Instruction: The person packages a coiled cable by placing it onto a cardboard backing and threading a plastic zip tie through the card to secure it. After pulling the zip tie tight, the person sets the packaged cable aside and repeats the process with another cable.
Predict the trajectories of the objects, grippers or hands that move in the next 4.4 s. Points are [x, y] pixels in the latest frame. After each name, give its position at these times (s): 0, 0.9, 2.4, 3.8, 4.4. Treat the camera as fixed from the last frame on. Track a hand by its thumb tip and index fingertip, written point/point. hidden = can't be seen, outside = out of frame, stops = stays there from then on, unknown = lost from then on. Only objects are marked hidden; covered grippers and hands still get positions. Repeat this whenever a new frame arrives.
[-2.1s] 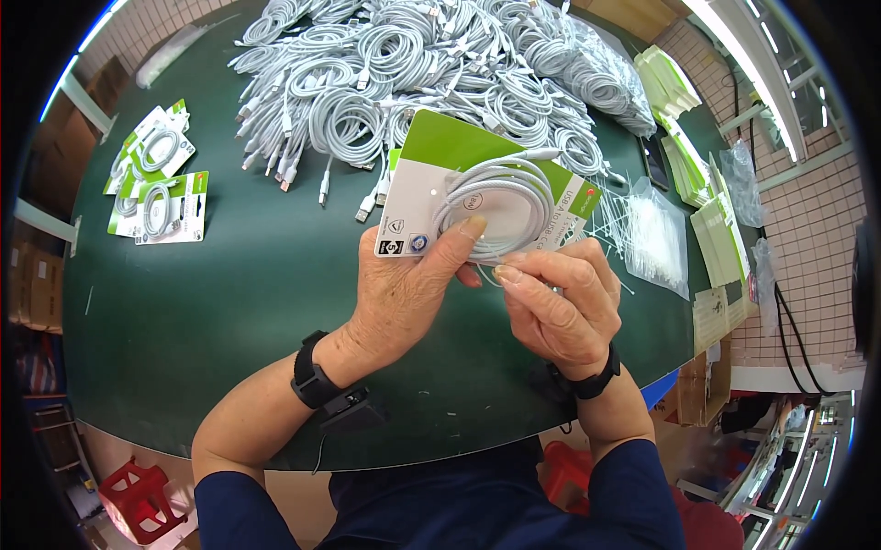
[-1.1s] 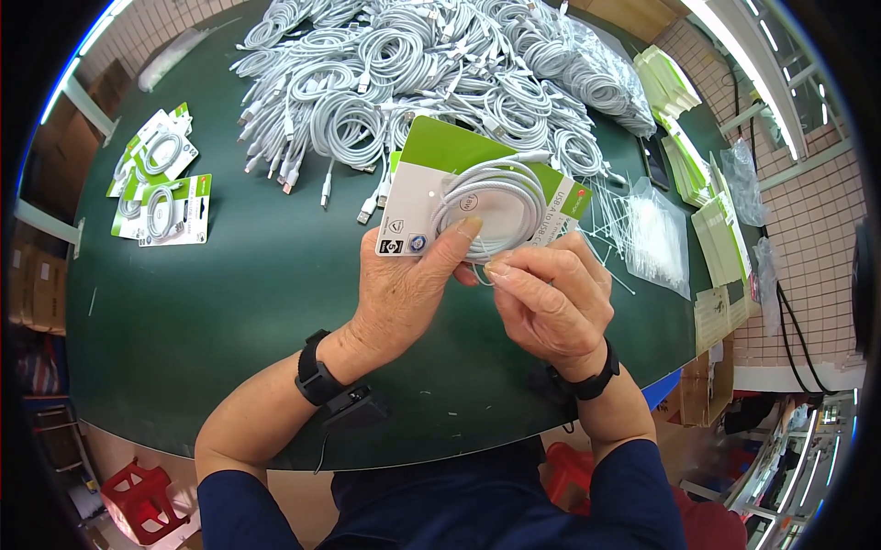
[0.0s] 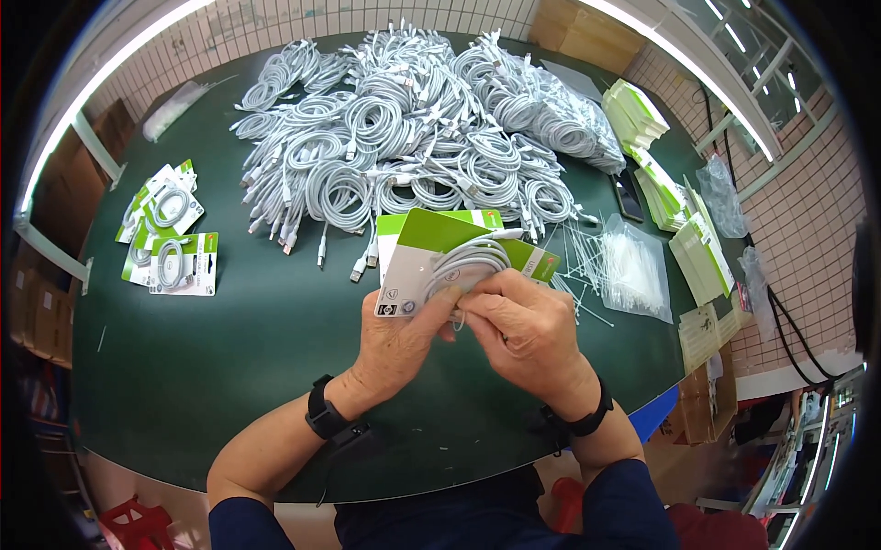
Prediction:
green and white backing card: [461, 264] [485, 289] [495, 307] [439, 277] [442, 318]
coiled white USB cable: [465, 271] [501, 305] [510, 322] [436, 301] [425, 330]
white zip tie: [457, 324] [478, 352] hidden hidden hidden
left hand: [454, 291]/[458, 280] [480, 312]/[483, 290] [488, 326]/[491, 306] [429, 310]/[424, 279] [411, 327]/[408, 264]
right hand: [475, 312]/[471, 305] [536, 327]/[508, 312] [504, 290]/[482, 276] [496, 281]/[486, 266] [470, 309]/[464, 293]

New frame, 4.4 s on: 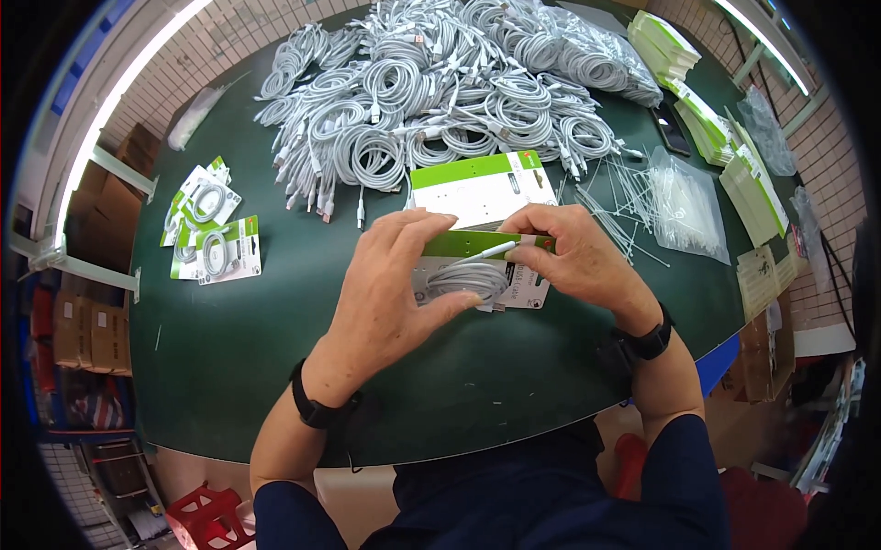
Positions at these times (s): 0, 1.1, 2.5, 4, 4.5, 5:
green and white backing card: [485, 267] [491, 276] [504, 274] [535, 285] [543, 287] [541, 292]
coiled white USB cable: [468, 280] [484, 284] [486, 283] [513, 292] [520, 294] [517, 299]
white zip tie: hidden hidden hidden hidden [593, 207] [572, 226]
left hand: [453, 279]/[440, 214] [457, 278]/[465, 266] [455, 282]/[467, 266] [477, 289]/[489, 278] [484, 297]/[495, 284] [482, 301]/[493, 287]
right hand: [515, 255]/[507, 239] [509, 273]/[506, 259] [542, 233]/[541, 220] [590, 195]/[590, 188] [590, 190]/[590, 192] [567, 182]/[562, 188]

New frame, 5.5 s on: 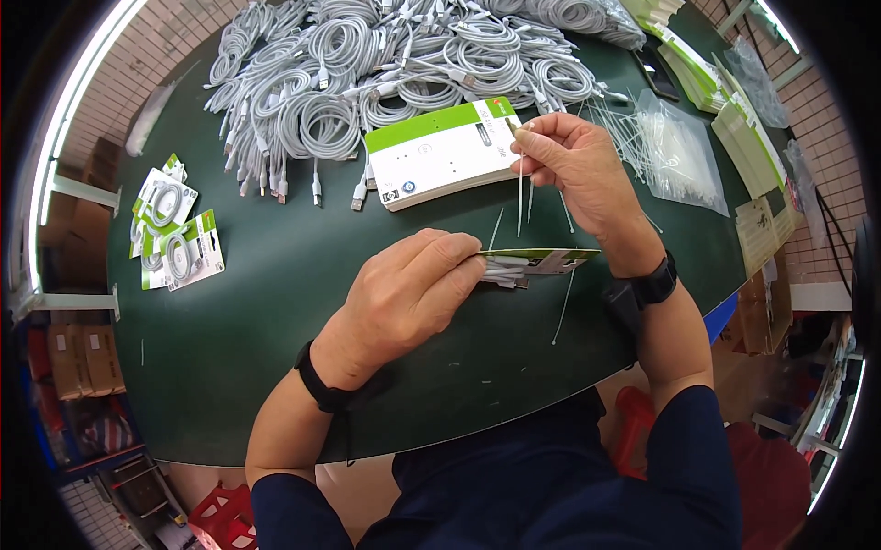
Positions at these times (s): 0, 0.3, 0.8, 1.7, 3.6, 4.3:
green and white backing card: [531, 263] [531, 272] [530, 271] [532, 265] [476, 272] [487, 290]
coiled white USB cable: [504, 271] [504, 279] [504, 276] [505, 273] [468, 271] [484, 285]
white zip tie: [520, 190] [498, 206] [493, 211] [495, 290] [447, 201] [467, 221]
left hand: [463, 272]/[473, 259] [466, 282]/[476, 268] [466, 281]/[474, 269] [463, 275]/[475, 266] [440, 256]/[441, 243] [456, 267]/[453, 254]
right hand: [522, 129]/[516, 134] [497, 153]/[495, 157] [490, 166]/[488, 170] [483, 245]/[479, 232] [504, 228]/[489, 213] [473, 237]/[474, 224]

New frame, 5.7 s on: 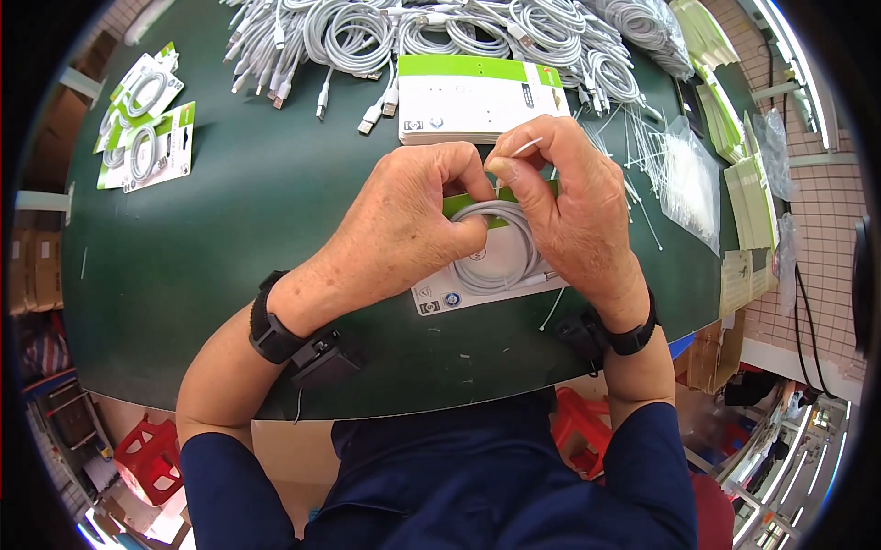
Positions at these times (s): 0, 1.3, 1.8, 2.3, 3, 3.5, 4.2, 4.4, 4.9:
green and white backing card: [493, 253] [482, 237] [478, 239] [478, 240] [485, 241] [475, 246] [515, 227] [502, 229] [512, 250]
coiled white USB cable: [493, 247] [483, 232] [478, 236] [477, 236] [478, 237] [461, 248] [475, 235] [462, 238] [492, 257]
white zip tie: [516, 153] [508, 194] [504, 216] [503, 199] [493, 192] [470, 212] [452, 198] [435, 204] [496, 219]
left hand: [471, 221]/[473, 209] [463, 202]/[481, 185] [459, 207]/[483, 190] [455, 204]/[481, 188] [471, 209]/[486, 190] [450, 224]/[475, 208] [442, 200]/[476, 184] [429, 203]/[464, 185] [457, 231]/[500, 205]
right hand: [501, 161]/[510, 152] [518, 220]/[506, 211] [521, 228]/[516, 233] [511, 222]/[509, 226] [504, 221]/[482, 210] [492, 245]/[472, 233] [513, 210]/[497, 158] [500, 263]/[475, 190] [508, 208]/[522, 196]

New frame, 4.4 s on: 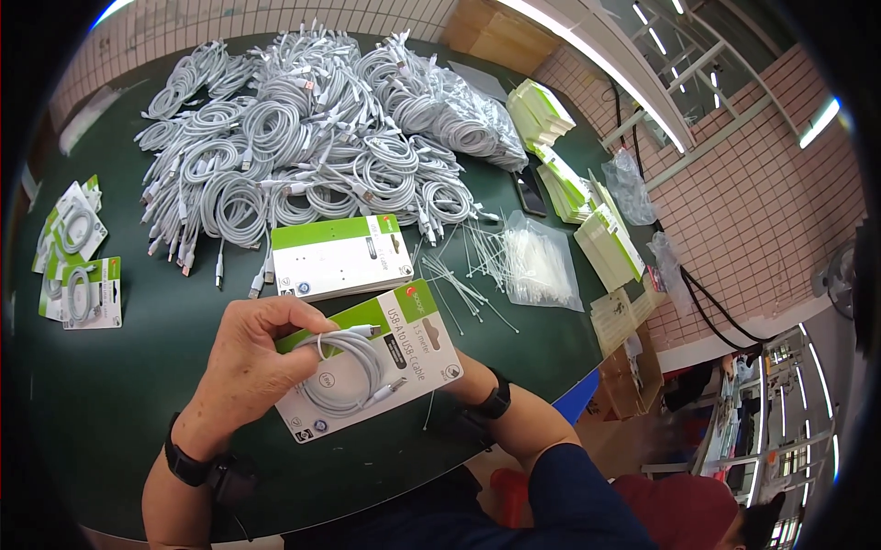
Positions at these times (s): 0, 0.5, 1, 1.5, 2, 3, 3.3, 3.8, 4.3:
green and white backing card: [369, 360] [382, 373] [397, 378] [395, 378] [396, 364] [345, 290] [340, 302] [331, 296] [341, 293]
coiled white USB cable: [341, 373] [368, 381] [371, 384] [378, 382] [379, 372] [337, 317] stops
white zip tie: [321, 346] [369, 350] [364, 334] [362, 340] [361, 326] hidden hidden hidden hidden
left hand: [313, 350]/[335, 333] [338, 367]/[366, 341] [352, 389]/[384, 358] [367, 394]/[376, 365] [350, 375]/[378, 346] [328, 310]/[340, 266] [337, 312]/[345, 278] [334, 303]/[339, 283] [330, 301]/[329, 277]
right hand: [379, 383]/[350, 329] [376, 339]/[385, 328] [379, 329]/[379, 326] [380, 337]/[383, 332] [378, 323]/[379, 319] [358, 312]/[349, 272] [364, 311]/[345, 278] [356, 305]/[367, 248] [354, 307]/[356, 286]

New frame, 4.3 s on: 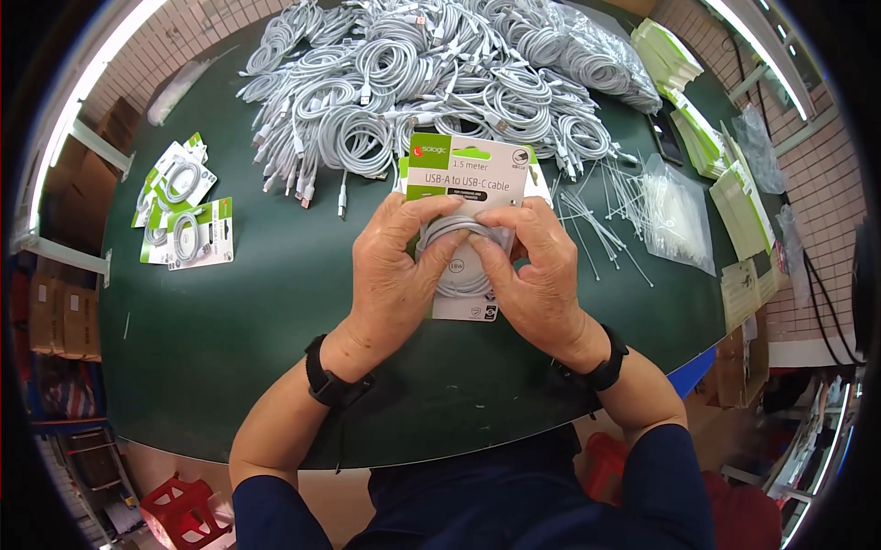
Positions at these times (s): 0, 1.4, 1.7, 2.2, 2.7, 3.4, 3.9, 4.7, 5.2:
green and white backing card: [468, 227] [477, 226] [474, 234] [488, 228] [497, 225] [519, 197] [473, 216] [479, 269] [469, 254]
coiled white USB cable: [460, 257] [471, 257] [470, 262] [481, 248] [479, 249] [505, 222] [476, 226] [466, 273] [476, 257]
left hand: [456, 235]/[456, 209] [464, 239]/[465, 212] [460, 242]/[463, 219] [471, 241]/[465, 206] [500, 292]/[498, 272] [474, 241]/[444, 198] [455, 242]/[436, 185] [456, 261]/[450, 189] [452, 248]/[438, 176]
right hand: [482, 242]/[484, 220] [490, 229]/[487, 211] [489, 232]/[484, 220] [495, 215]/[497, 199] [500, 218]/[508, 202] [532, 199]/[542, 188] [550, 189]/[574, 160] [490, 246]/[479, 231] [495, 242]/[494, 217]

